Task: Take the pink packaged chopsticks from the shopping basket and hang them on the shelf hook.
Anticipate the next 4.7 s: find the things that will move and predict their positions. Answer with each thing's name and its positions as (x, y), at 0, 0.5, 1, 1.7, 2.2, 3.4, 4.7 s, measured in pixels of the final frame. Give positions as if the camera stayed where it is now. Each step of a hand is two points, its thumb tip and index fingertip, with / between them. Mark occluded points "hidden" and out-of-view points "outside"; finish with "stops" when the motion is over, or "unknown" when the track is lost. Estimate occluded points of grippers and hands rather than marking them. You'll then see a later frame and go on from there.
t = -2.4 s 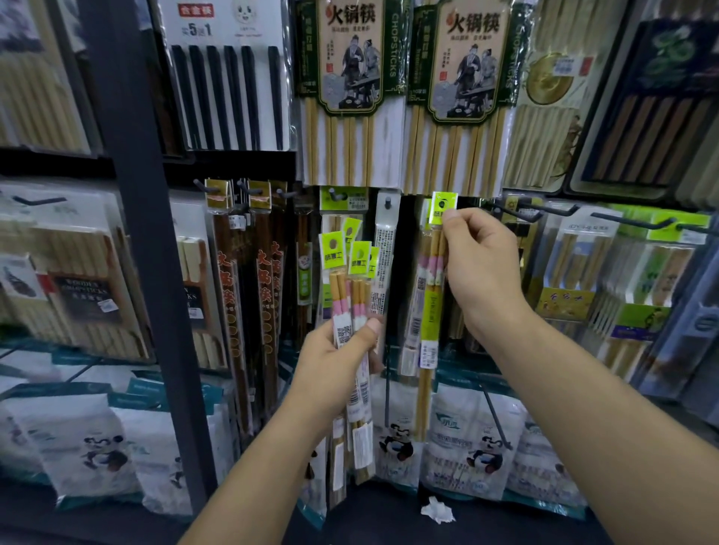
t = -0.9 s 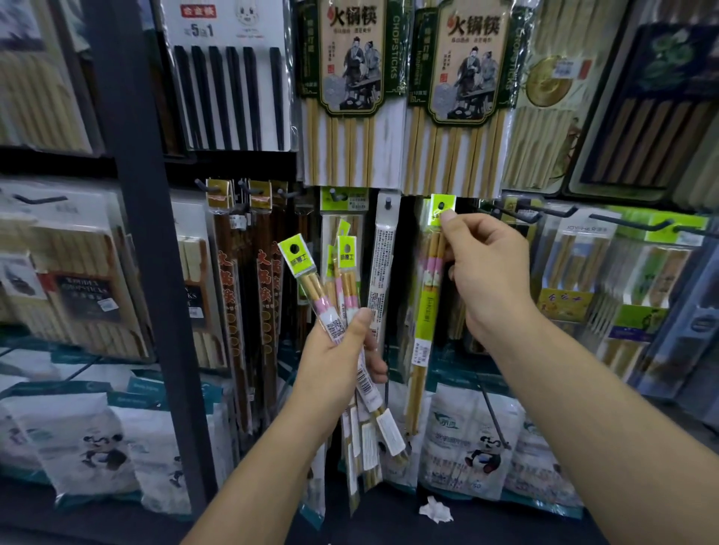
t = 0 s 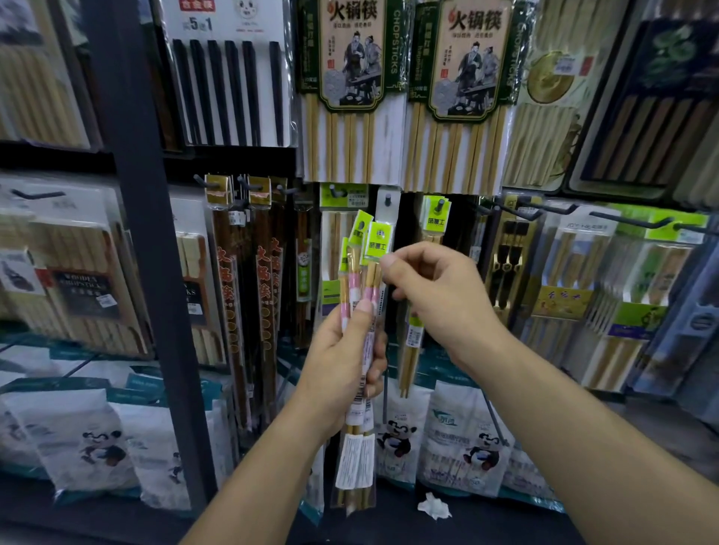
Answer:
pink packaged chopsticks: (365, 348) (377, 345) (429, 323) (417, 320) hidden hidden hidden
pink packaged chopsticks: hidden hidden (351, 361) (376, 360) (424, 314) (420, 299) hidden
pink packaged chopsticks: hidden hidden hidden (366, 315) (360, 334) (367, 341) (430, 318)
pink packaged chopsticks: hidden hidden hidden (354, 349) (349, 363) (351, 364) (366, 381)
left hand: (369, 300)/(381, 319) (349, 293)/(369, 316) (360, 295)/(361, 325) (382, 314)/(391, 313) (366, 309)/(388, 312) (370, 307)/(379, 310) (380, 313)/(380, 326)
right hand: (383, 257)/(385, 266) (422, 241)/(404, 263) (441, 210)/(431, 237) (403, 255)/(395, 268) (444, 213)/(431, 238) (436, 236)/(430, 251) (447, 212)/(438, 239)

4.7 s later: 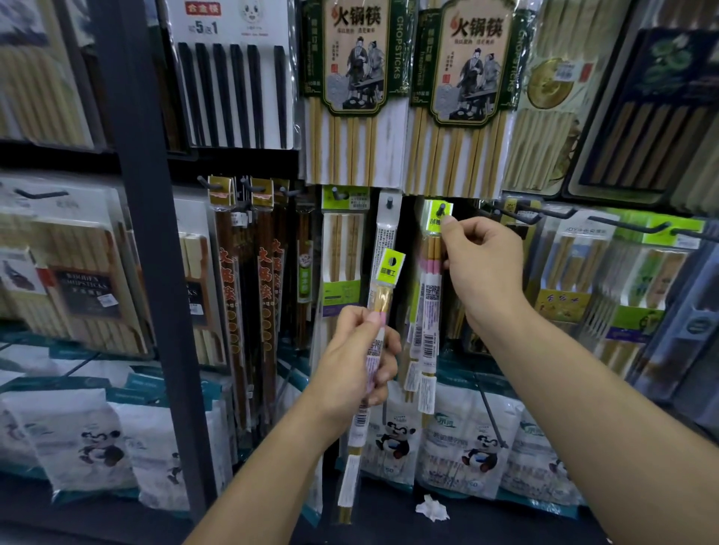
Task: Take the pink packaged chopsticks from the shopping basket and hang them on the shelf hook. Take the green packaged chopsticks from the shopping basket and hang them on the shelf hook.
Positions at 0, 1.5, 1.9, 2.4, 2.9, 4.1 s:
pink packaged chopsticks: (367, 382) (426, 311) (423, 309) (421, 295) (426, 291) hidden
left hand: (381, 314)/(382, 328) (424, 287)/(421, 285) (441, 247)/(429, 230) (424, 240)/(417, 228) (419, 319)/(404, 294) outside
right hand: (448, 215)/(440, 242) (449, 224)/(444, 240) (440, 253)/(450, 222) (432, 251)/(433, 231) (446, 316)/(446, 288) outside

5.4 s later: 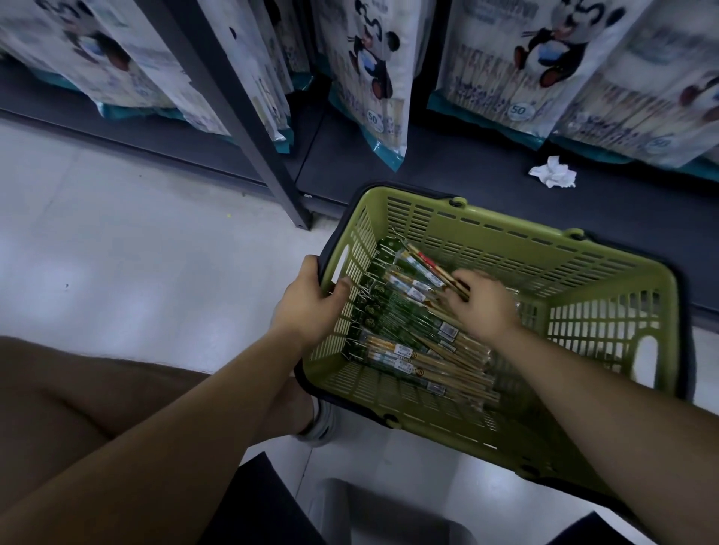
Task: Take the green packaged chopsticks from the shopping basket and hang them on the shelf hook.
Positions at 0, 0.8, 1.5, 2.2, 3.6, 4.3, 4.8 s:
green packaged chopsticks with orange tops: hidden hidden hidden hidden hidden (434, 295) (376, 267)
bunch of green packaged chopsticks: (455, 287) (355, 293) (327, 269) (331, 274) (327, 278) (330, 275) (341, 283)
left hand: (347, 276)/(328, 281) (365, 260)/(372, 267) (359, 253)/(346, 258) (357, 252)/(346, 260) (345, 250)/(337, 253) (351, 248)/(341, 251) (363, 253)/(365, 254)
right hand: (448, 289)/(449, 286) (380, 286)/(390, 295) (423, 324)/(432, 303) (442, 299)/(445, 304) (414, 344)/(426, 319) (432, 302)/(436, 311) (369, 266)/(382, 287)

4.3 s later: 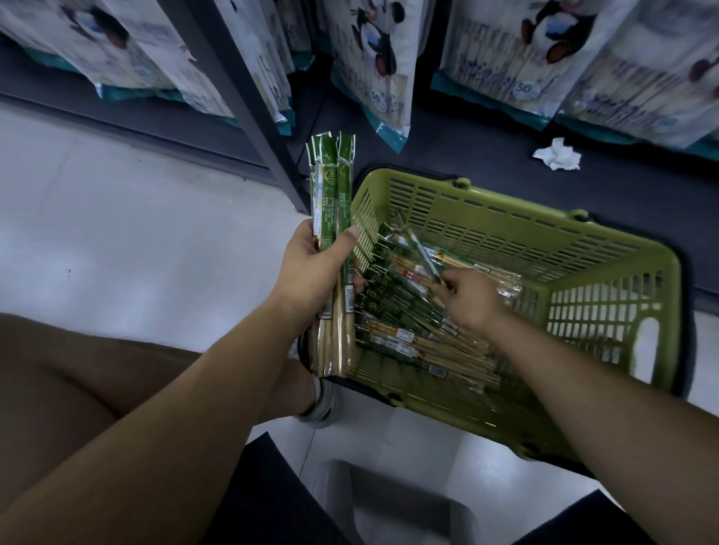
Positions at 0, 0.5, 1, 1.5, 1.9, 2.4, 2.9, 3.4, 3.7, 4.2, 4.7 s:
green packaged chopsticks: hidden hidden hidden hidden hidden (432, 272) (467, 220) hidden hidden hidden hidden
green packaged chopsticks with orange tops: (436, 279) (379, 247) (355, 258) (357, 252) (355, 250) (356, 248) (422, 194) hidden hidden hidden hidden
bunch of green packaged chopsticks: (333, 256) (344, 263) (322, 263) (328, 260) (325, 257) (327, 259) (385, 223) hidden hidden hidden hidden
left hand: (354, 229)/(343, 232) (366, 232)/(368, 234) (356, 237)/(352, 245) (356, 239)/(349, 245) (355, 235)/(349, 240) (364, 234)/(353, 240) (449, 206)/(442, 191) unknown
right hand: (434, 286)/(438, 294) (372, 245)/(385, 267) (401, 265)/(401, 273) (412, 335)/(426, 319) (407, 332)/(419, 326) (429, 279)/(435, 269) (438, 228)/(460, 192) unknown

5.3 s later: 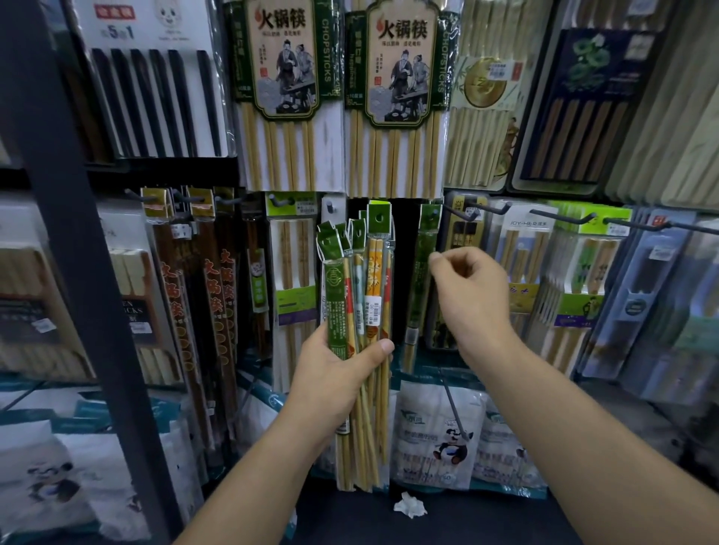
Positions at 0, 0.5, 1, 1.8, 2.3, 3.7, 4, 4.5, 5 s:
green packaged chopsticks: (419, 290) (408, 306) (408, 306) (408, 306) hidden hidden hidden hidden hidden
green packaged chopsticks with red band: (385, 337) (395, 339) (417, 315) (425, 306) (416, 320) hidden hidden hidden hidden
green packaged chopsticks with orange tops: (373, 331) (380, 338) (364, 330) (367, 333) (379, 340) (412, 298) (415, 306) (415, 306) hidden
green packaged chopsticks with blue tops: hidden hidden hidden hidden hidden (369, 344) (373, 345) (441, 326) (427, 320)
left hand: (389, 342)/(371, 323) (405, 346)/(376, 318) (381, 341)/(361, 325) (384, 341)/(365, 327) (400, 351)/(376, 326) (383, 345)/(371, 333) (392, 349)/(377, 335) (371, 341)/(375, 334) (371, 343)/(368, 340)
right hand: (436, 251)/(430, 261) (405, 259)/(396, 261) (435, 215)/(422, 233) (439, 229)/(429, 259) (402, 240)/(392, 256) (421, 243)/(413, 250) (401, 251)/(390, 264) (449, 217)/(435, 245) (444, 215)/(446, 250)

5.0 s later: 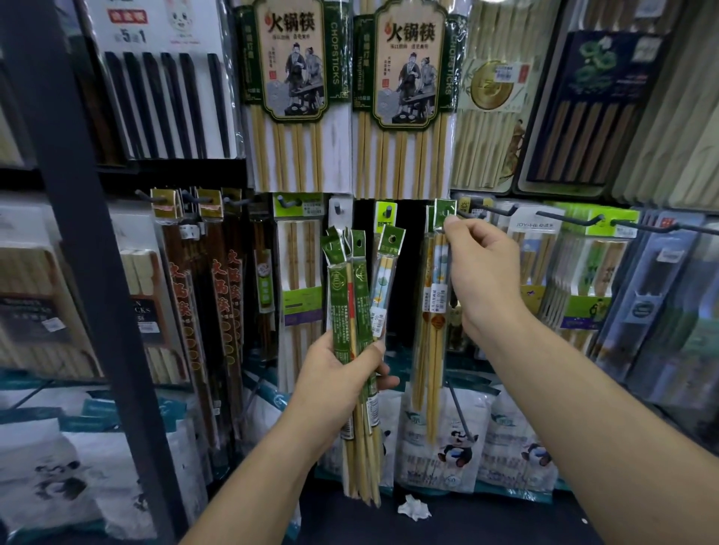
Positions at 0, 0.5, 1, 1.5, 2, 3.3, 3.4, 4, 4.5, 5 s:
green packaged chopsticks with blue tops: (374, 348) (375, 348) (384, 344) (420, 323) (440, 319) (420, 316) (420, 316) hidden hidden hidden
green packaged chopsticks: (366, 360) (365, 359) (373, 355) (380, 352) (385, 355) (437, 317) (437, 315) (431, 307) stops
green packaged chopsticks: hidden hidden hidden hidden hidden hidden hidden (382, 353) (424, 331) (437, 328)
left hand: (378, 344)/(375, 341) (379, 344)/(374, 340) (383, 343)/(378, 336) (391, 337)/(390, 329) (392, 342)/(386, 333) (385, 324)/(376, 340) (378, 318)/(373, 338) (388, 326)/(391, 331) (371, 321)/(378, 329) (373, 323)/(378, 338)
right hand: (451, 216)/(453, 251) (447, 221)/(447, 254) (426, 249)/(414, 265) (443, 220)/(428, 240) (451, 218)/(442, 246) (454, 216)/(445, 247) (452, 216)/(444, 245) (398, 254)/(391, 271) (443, 221)/(432, 241) (451, 219)/(445, 250)

